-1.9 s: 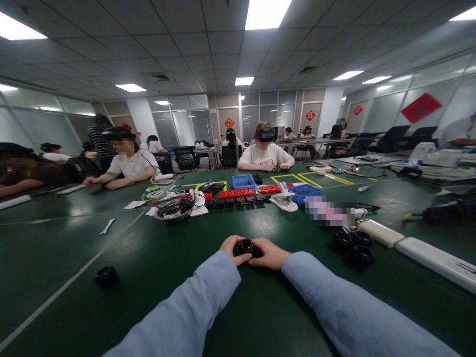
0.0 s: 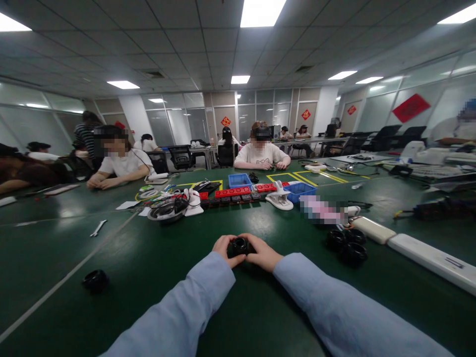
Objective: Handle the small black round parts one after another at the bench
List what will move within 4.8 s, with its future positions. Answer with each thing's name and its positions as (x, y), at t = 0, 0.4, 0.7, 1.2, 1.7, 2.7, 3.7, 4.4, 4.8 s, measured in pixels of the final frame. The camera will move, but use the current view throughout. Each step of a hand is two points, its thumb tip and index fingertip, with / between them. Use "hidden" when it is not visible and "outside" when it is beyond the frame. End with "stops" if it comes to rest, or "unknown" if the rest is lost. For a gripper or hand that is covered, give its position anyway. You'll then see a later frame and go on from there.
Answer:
black round ring cap: (239, 243) (241, 244) (241, 244) (251, 235) (252, 236) hidden (255, 241) stops
black round base part: (234, 250) (234, 253) (234, 253) (237, 249) (237, 250) (241, 250) (370, 274) (372, 253) (372, 253)
left hand: (242, 257)/(238, 240) (240, 261)/(235, 248) (242, 262)/(236, 250) (242, 258)/(236, 249) (242, 258)/(237, 247) (240, 262)/(238, 248) (235, 255)/(233, 242) (238, 257)/(235, 240) unknown
right hand: (245, 256)/(238, 237) (236, 254)/(238, 240) (236, 256)/(237, 241) (245, 239)/(247, 232) (249, 242)/(251, 224) (241, 256)/(238, 243) (369, 278)/(370, 268) (381, 249)/(387, 245) (251, 259)/(252, 233)

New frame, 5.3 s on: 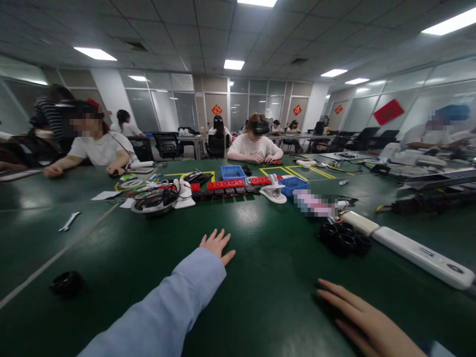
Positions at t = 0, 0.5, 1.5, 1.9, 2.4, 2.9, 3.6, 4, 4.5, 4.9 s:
black round ring cap: (314, 235) (396, 236) (365, 243) stops
black round part: (67, 285) (67, 285) (67, 285) (67, 285) (67, 285) (103, 269) (245, 241) (246, 239) (245, 240) (236, 235)
right hand: (339, 319)/(319, 293) (385, 228)/(400, 225) (380, 237)/(384, 231) (266, 278)/(263, 259) (223, 254)/(229, 233) (224, 255)/(230, 233) (258, 224)/(253, 226) (256, 241)/(246, 231) (249, 252)/(243, 242) (238, 241)/(241, 236)

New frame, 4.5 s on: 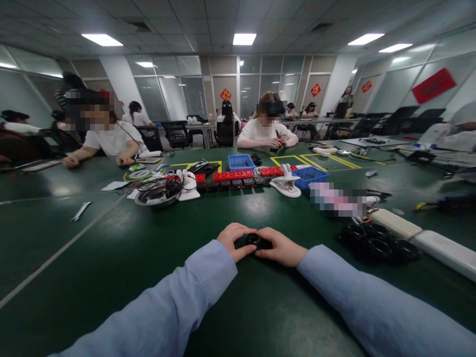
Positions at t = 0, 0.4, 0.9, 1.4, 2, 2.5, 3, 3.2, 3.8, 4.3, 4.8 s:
black round part: (252, 241) (242, 233) (237, 229) (236, 226) (239, 232) stops
left hand: (254, 246)/(256, 233) (246, 237)/(241, 228) (240, 234)/(238, 222) (239, 231)/(235, 220) (241, 239)/(240, 226) stops
right hand: (256, 254)/(250, 242) (244, 240)/(249, 234) (239, 240)/(233, 229) (238, 237)/(239, 230) (244, 248)/(237, 238) (239, 239)/(244, 233) (239, 245)/(234, 232) (240, 245)/(238, 235) (240, 245)/(235, 232) (243, 244)/(239, 236) (239, 244)/(236, 231)

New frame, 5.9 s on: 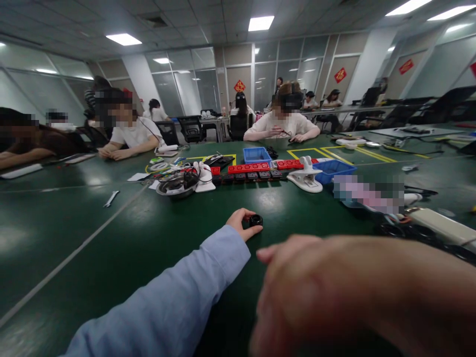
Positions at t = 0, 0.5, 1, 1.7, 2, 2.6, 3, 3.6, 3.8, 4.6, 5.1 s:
black round part: (253, 221) (253, 220) (253, 221) (257, 223) (256, 221) (258, 226) (260, 226) (257, 227) (260, 229) (261, 232) (257, 236)
left hand: (260, 228)/(254, 217) (260, 228)/(254, 217) (260, 228)/(254, 217) (260, 229)/(256, 217) (259, 225)/(253, 215) (260, 233)/(259, 219) (261, 232)/(259, 219) (259, 231)/(258, 220) (259, 233)/(260, 221) (260, 240)/(259, 227) (259, 244)/(256, 228)

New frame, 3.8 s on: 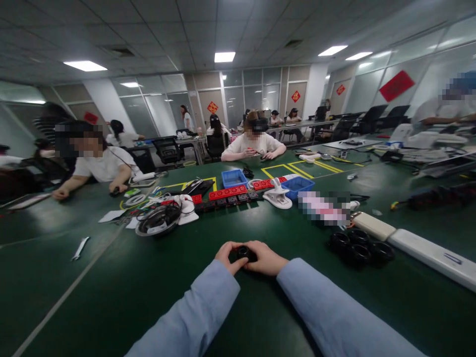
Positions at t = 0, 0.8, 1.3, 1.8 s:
black round part: (242, 255) (243, 257) (241, 263) (241, 265)
left hand: (242, 258)/(242, 247) (244, 265)/(242, 253) (243, 270)/(239, 255) (243, 273)/(240, 257)
right hand: (244, 266)/(237, 250) (248, 267)/(244, 254) (246, 277)/(241, 263) (246, 274)/(247, 266)

